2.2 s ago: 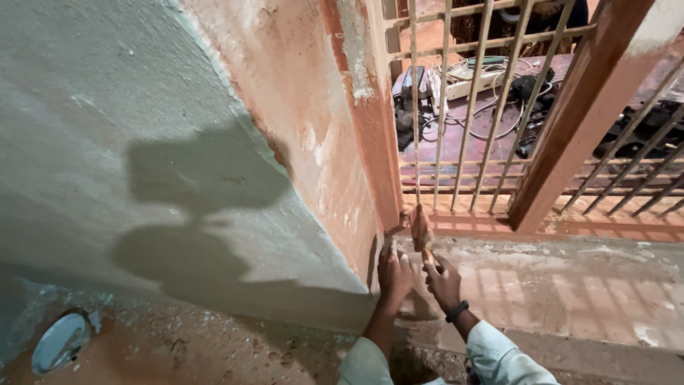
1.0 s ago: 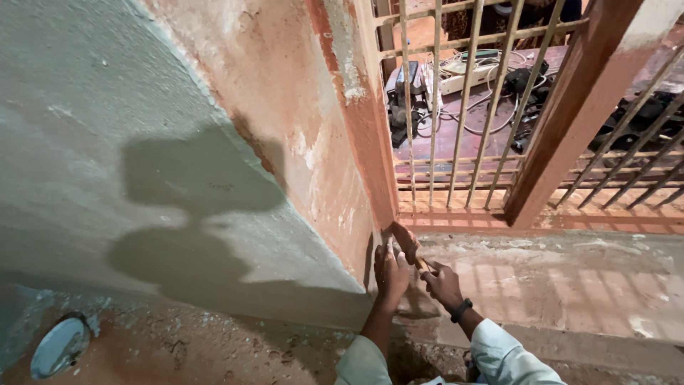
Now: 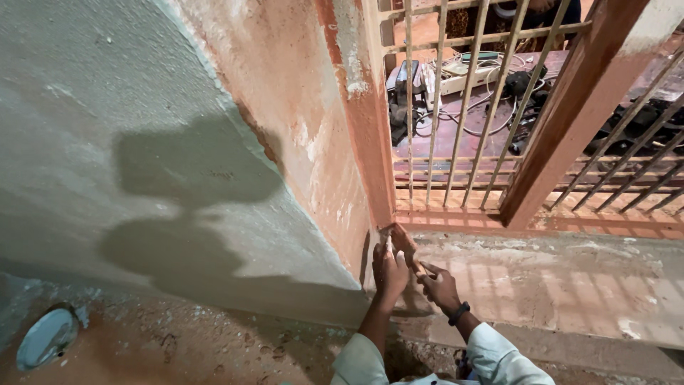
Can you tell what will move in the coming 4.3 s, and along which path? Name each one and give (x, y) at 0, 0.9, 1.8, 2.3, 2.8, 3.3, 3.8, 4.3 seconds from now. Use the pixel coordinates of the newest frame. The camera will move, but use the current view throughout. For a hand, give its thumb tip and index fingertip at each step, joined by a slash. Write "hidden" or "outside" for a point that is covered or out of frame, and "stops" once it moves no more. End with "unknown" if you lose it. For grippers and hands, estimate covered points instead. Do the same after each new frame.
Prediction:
wooden-handled paintbrush: (411, 253) (404, 249) (404, 247) (422, 252) (496, 255) (492, 255) (522, 260) (544, 264)
small paint-stained rag: (388, 245) (383, 247) (385, 249) (395, 248) (414, 247) (421, 247) (445, 247) (452, 245)
left hand: (403, 245)/(390, 227) (396, 246)/(385, 230) (403, 251)/(389, 234) (413, 254)/(397, 235) (432, 255)/(417, 234) (438, 252)/(426, 233) (460, 256)/(450, 242) (472, 255)/(464, 234)
right hand: (415, 270)/(414, 255) (403, 259)/(409, 254) (409, 263)/(411, 253) (423, 266)/(426, 256) (490, 274)/(495, 268) (484, 270)/(494, 261) (513, 274)/(520, 270) (532, 272)/(539, 272)

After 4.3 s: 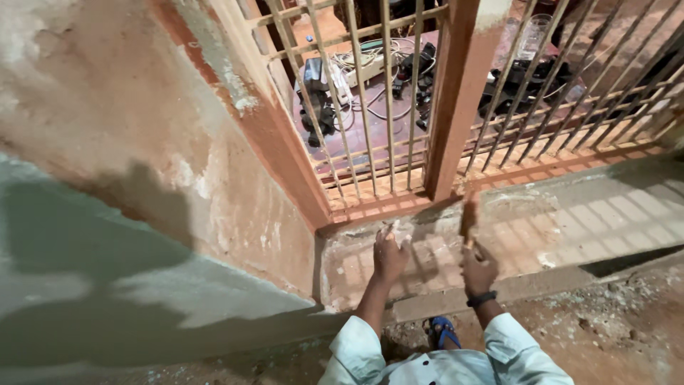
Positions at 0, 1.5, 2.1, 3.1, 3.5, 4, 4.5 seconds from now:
wooden-handled paintbrush: (468, 228) (472, 222) (474, 206) (466, 209) (463, 207) (424, 221) (380, 223)
small paint-stained rag: (389, 232) (434, 214) (424, 215) (420, 216) (409, 224) (380, 228) (346, 237)
left hand: (409, 237)/(397, 219) (443, 220)/(440, 203) (432, 222)/(427, 204) (428, 224)/(423, 205) (421, 228)/(413, 212) (391, 234)/(379, 217) (358, 239)/(343, 222)
right hand: (461, 238)/(466, 235) (474, 239)/(476, 231) (484, 229)/(478, 216) (482, 229)/(474, 219) (474, 232)/(465, 228) (430, 238)/(430, 226) (384, 234)/(377, 237)

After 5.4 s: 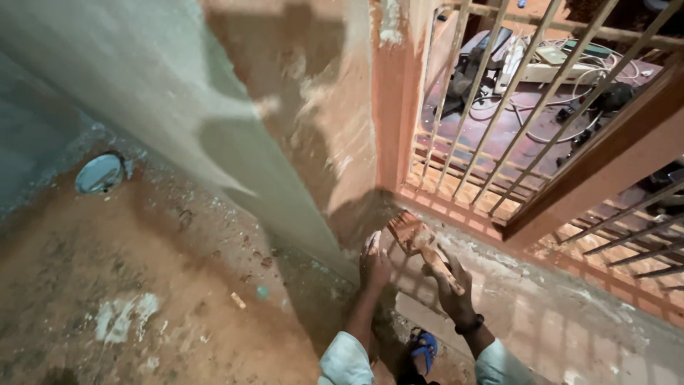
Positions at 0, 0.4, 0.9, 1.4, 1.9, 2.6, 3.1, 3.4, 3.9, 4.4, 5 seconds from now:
wooden-handled paintbrush: (421, 243) (398, 322) (375, 384) (357, 358) (366, 369) (412, 315) (406, 221) (399, 211) (387, 214) (394, 216) (395, 216)
small paint-stained rag: (373, 242) (343, 326) outside (333, 372) (327, 375) (322, 329) (358, 251) (366, 228) (362, 216) (368, 219) (365, 221)
left hand: (386, 245)/(379, 224) (355, 332)/(347, 309) outside/(334, 376) (340, 376)/(335, 356) (336, 378)/(328, 362) (326, 345)/(326, 324) (365, 261)/(366, 237) (376, 235)/(377, 213) (366, 228)/(376, 205) (375, 229)/(378, 209) (374, 230)/(378, 209)
right hand: (436, 265)/(438, 246) (422, 352)/(416, 339) outside (354, 357)/(357, 346) (367, 369)/(366, 359) (435, 352)/(435, 329) (421, 245)/(423, 224) (412, 227)/(415, 209) (396, 233)/(405, 218) (405, 231)/(409, 218) (405, 228)/(413, 213)

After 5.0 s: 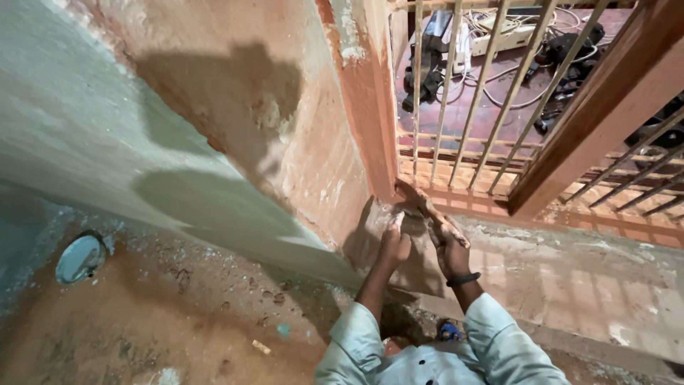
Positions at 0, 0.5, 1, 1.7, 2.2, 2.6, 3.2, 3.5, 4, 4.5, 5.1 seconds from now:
wooden-handled paintbrush: (427, 209) (425, 209) (421, 201) (426, 209) (420, 211) (467, 230) (425, 224) (440, 227) (471, 228) (434, 227) (475, 232)
small paint-stained rag: (395, 222) (392, 223) (388, 226) (394, 224) (396, 221) (418, 230) (398, 227) (401, 224) (411, 228) (406, 224) (422, 227)
left hand: (408, 229)/(404, 206) (407, 228)/(401, 204) (402, 231)/(397, 207) (406, 228)/(402, 206) (409, 226)/(404, 205) (431, 237)/(429, 219) (407, 236)/(406, 217) (411, 231)/(413, 208) (418, 234)/(425, 213) (414, 231)/(417, 211) (432, 234)/(434, 213)
right hand: (443, 217)/(444, 200) (441, 223)/(444, 202) (436, 210)/(438, 196) (442, 215)/(444, 202) (427, 212)/(428, 203) (465, 242)/(471, 232) (410, 237)/(410, 233) (430, 242)/(428, 232) (453, 239)/(451, 228) (427, 245)/(426, 236) (461, 241)/(463, 234)

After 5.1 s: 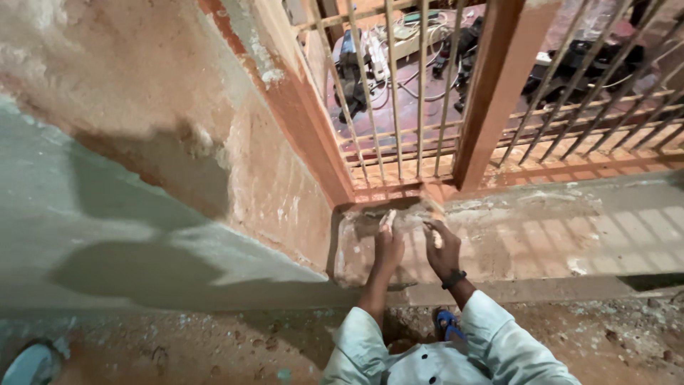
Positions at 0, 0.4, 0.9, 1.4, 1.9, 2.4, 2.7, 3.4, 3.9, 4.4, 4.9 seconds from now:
wooden-handled paintbrush: (433, 210) (387, 205) (401, 205) (372, 207) (366, 200) (373, 169) (379, 178) (379, 160) (390, 194) (373, 146) (380, 177)
small paint-stained rag: (387, 221) (365, 224) (356, 228) (346, 220) (346, 223) (353, 221) stops
left hand: (398, 224)/(394, 205) (375, 224)/(370, 209) (366, 230)/(361, 212) (355, 223)/(351, 205) (355, 227)/(352, 222) (364, 228)/(354, 208) (363, 227)/(353, 208) (369, 228)/(356, 212) (367, 225)/(357, 208) stops
right hand: (424, 222)/(423, 215) (392, 221)/(392, 210) (396, 215)/(399, 207) (367, 209)/(371, 203) (371, 195)/(363, 189) (414, 170)/(399, 166) (415, 173)/(400, 170) (406, 166)/(394, 164) (396, 192)/(388, 186) (405, 158)/(394, 149) (407, 172)/(395, 163)

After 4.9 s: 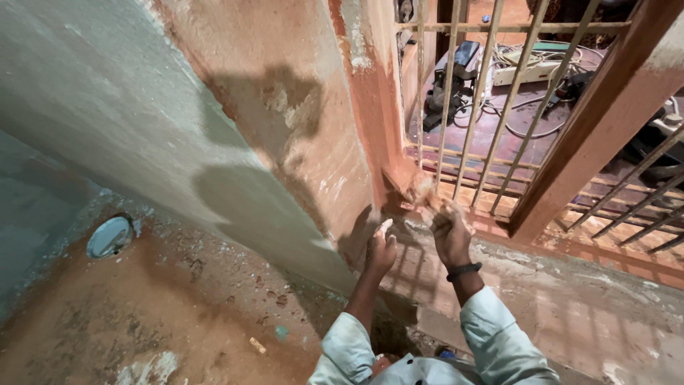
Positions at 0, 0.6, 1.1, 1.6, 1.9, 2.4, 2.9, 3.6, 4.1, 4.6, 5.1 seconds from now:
wooden-handled paintbrush: (422, 191) (420, 192) (417, 179) (412, 181) (413, 169) (412, 203) (409, 179) (416, 138) (416, 175) (418, 145) (420, 182)
small paint-stained rag: (383, 228) (387, 223) (381, 220) (376, 220) (379, 220) (373, 221) (375, 222) (373, 222) (379, 216) (381, 215) (375, 198)
left hand: (395, 231)/(393, 213) (399, 223)/(396, 207) (391, 224)/(393, 208) (386, 223)/(385, 204) (390, 224)/(389, 204) (388, 225)/(383, 205) (387, 225)/(383, 206) (389, 225)/(385, 204) (397, 218)/(393, 197) (399, 214)/(394, 196) (390, 202)/(385, 181)
right hand: (451, 197)/(443, 184) (440, 187)/(434, 185) (453, 199)/(447, 187) (444, 201)/(438, 187) (449, 195)/(443, 184) (435, 212)/(428, 199) (440, 204)/(435, 191) (448, 175)/(449, 152) (443, 197)/(441, 180) (443, 176)/(443, 153) (443, 200)/(443, 183)

